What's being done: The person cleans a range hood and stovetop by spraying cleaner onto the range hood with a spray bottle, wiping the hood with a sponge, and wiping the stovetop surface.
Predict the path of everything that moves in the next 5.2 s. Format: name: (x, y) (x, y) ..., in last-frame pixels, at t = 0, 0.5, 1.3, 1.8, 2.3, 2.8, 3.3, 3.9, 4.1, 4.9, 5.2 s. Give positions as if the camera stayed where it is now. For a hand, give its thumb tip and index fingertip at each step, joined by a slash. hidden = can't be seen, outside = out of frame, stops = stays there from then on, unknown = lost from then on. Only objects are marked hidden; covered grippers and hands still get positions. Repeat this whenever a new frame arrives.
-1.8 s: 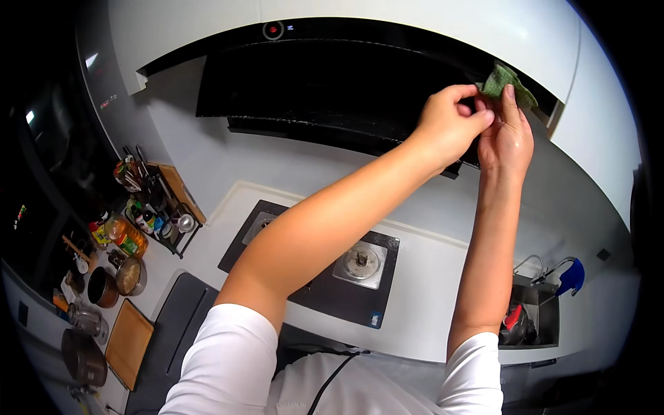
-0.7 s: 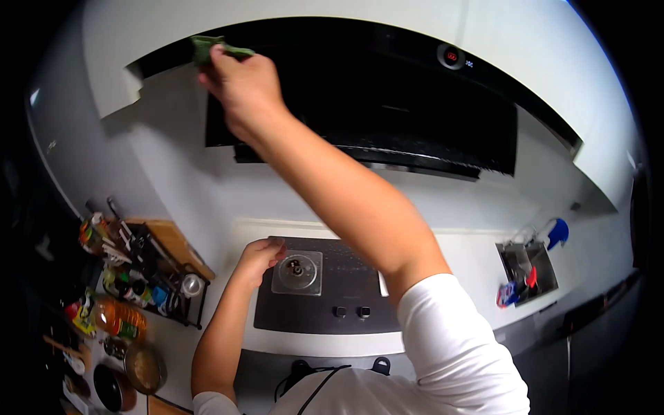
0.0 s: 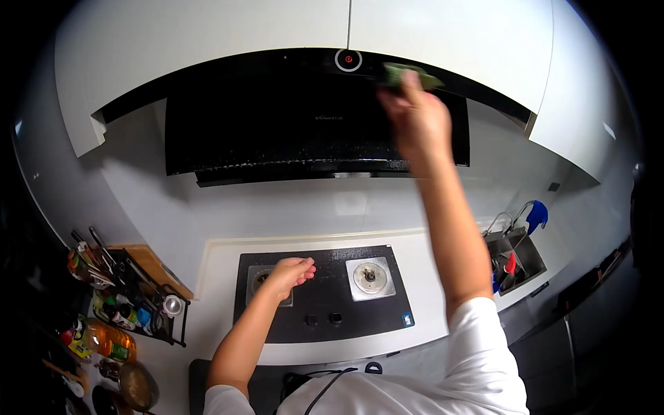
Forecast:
green scouring sponge: (411, 77) (434, 82) (347, 67) (418, 78) (466, 92) (496, 104) (496, 103) (400, 87) (478, 113) hidden hidden
left hand: (310, 260)/(313, 264) (307, 260)/(309, 265) (329, 243)/(331, 247) (327, 255)/(331, 258) (332, 164)/(335, 169) (358, 60)/(354, 85) (376, 59)/(372, 83) (355, 238)/(349, 246) (326, 253)/(324, 260) (273, 313)/(262, 306) (262, 327)/(245, 313)
right hand: (415, 73)/(405, 90) (438, 76)/(416, 80) (349, 57)/(335, 79) (423, 69)/(404, 81) (476, 86)/(454, 92) (502, 99)/(484, 103) (500, 99)/(484, 103) (413, 80)/(403, 85) (473, 105)/(473, 105) (283, 71)/(275, 68) (267, 74)/(263, 61)

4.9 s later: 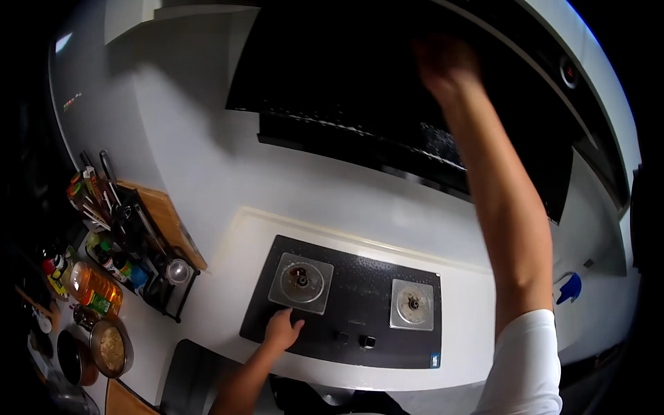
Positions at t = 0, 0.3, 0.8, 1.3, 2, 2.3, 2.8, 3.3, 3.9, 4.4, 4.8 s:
green scouring sponge: hidden hidden hidden hidden hidden (358, 45) (262, 49) (333, 65) (414, 97) (523, 161) (535, 169)
left hand: (303, 322)/(290, 308) (280, 331)/(265, 307) (279, 335)/(263, 305) unknown
right hand: (436, 37)/(424, 30) (425, 29)/(417, 13) outside (283, 35)/(289, 31) (419, 93)/(415, 75) (387, 57)/(371, 29) (245, 96)/(268, 62) (353, 92)/(364, 71) (418, 137)/(417, 134) (509, 181)/(512, 165) (544, 156)/(550, 144)

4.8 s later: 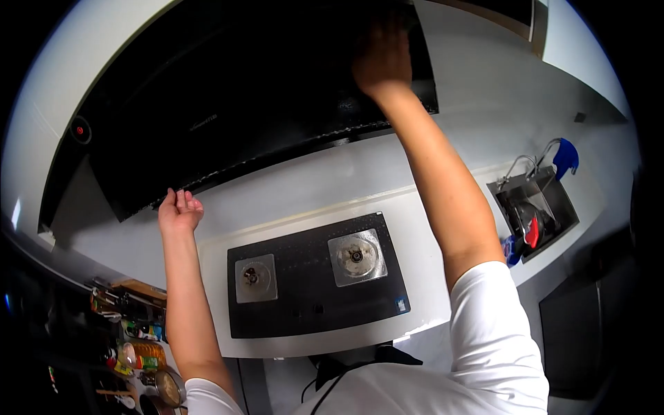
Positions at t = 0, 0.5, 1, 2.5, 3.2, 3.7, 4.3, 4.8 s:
green scouring sponge: (330, 81) (367, 73) (403, 68) (171, 169) (203, 157) (172, 169) (132, 196) (113, 178)
left hand: (169, 190)/(175, 191) (171, 187)/(174, 187) (171, 188)/(172, 184) (173, 185)/(177, 185) (166, 192)/(171, 192) (130, 216)/(136, 211) (119, 223)/(123, 218) (119, 219)/(124, 214)
right hand: (337, 54)/(343, 29) (325, 50)/(329, 40) (388, 97)/(394, 68) (193, 191)/(176, 178) (220, 175)/(199, 164) (183, 188)/(168, 180) (143, 212)/(130, 205) (123, 193)/(115, 185)

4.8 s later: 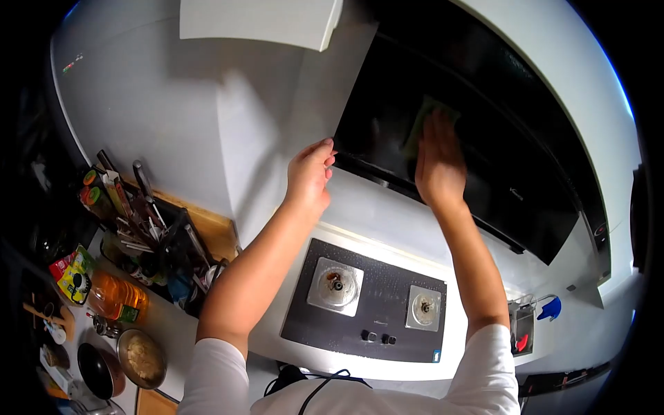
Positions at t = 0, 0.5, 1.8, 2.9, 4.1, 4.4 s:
green scouring sponge: (433, 122) (366, 79) (527, 207) hidden hidden hidden
left hand: (329, 142)/(330, 140) (332, 140)/(331, 140) (324, 143)/(323, 142) (297, 125)/(296, 135) (298, 124)/(301, 133) (308, 123)/(309, 133)
right hand: (416, 146)/(417, 125) (375, 97)/(370, 70) (498, 210)/(515, 200) (571, 229)/(574, 226) (589, 247)/(594, 239) (585, 228)/(585, 215)

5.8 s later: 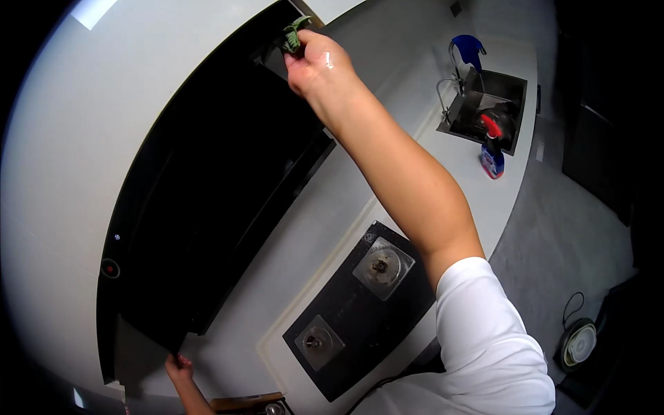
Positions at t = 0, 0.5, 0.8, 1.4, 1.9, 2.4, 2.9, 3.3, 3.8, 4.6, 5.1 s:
green scouring sponge: (296, 34) (284, 20) (220, 72) (190, 106) (131, 216) (151, 172) (113, 287) (116, 286) (283, 25) (215, 270) (239, 232)
left hand: (169, 350)/(173, 354) (168, 351)/(172, 352) (169, 350)/(174, 352) (170, 349)/(173, 349) (168, 349)/(173, 349) (167, 350)/(173, 349) (167, 350)/(174, 350) (167, 351)/(175, 350) (167, 351)/(174, 351) (178, 342)/(182, 341) (182, 338)/(186, 337)
right hand: (298, 33)/(295, 30) (282, 8)/(281, 23) (230, 58)/(241, 80) (177, 114)/(188, 133) (125, 212)/(134, 228) (144, 173)/(160, 187) (108, 280)/(130, 275) (113, 275)/(131, 268) (273, 25)/(276, 45) (229, 271)/(214, 259) (253, 229)/(238, 221)

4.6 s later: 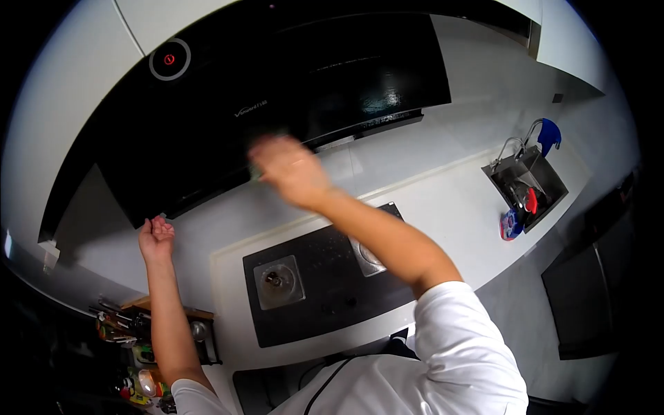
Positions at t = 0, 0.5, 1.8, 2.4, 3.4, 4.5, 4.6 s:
green scouring sponge: (261, 156) (314, 133) (427, 108) (168, 201) (220, 170) (176, 202) (207, 183)
left hand: (146, 217)/(152, 217) (152, 213)/(157, 215) (162, 214)/(161, 214) (168, 276)/(172, 273) (166, 271)/(170, 269) (159, 261)/(163, 256) (153, 246)/(158, 240)
right hand: (276, 167)/(269, 144) (330, 140)/(322, 122) (431, 103)/(422, 104) (171, 194)/(177, 204) (222, 165)/(226, 166) (180, 193)/(182, 197) (210, 175)/(213, 180)

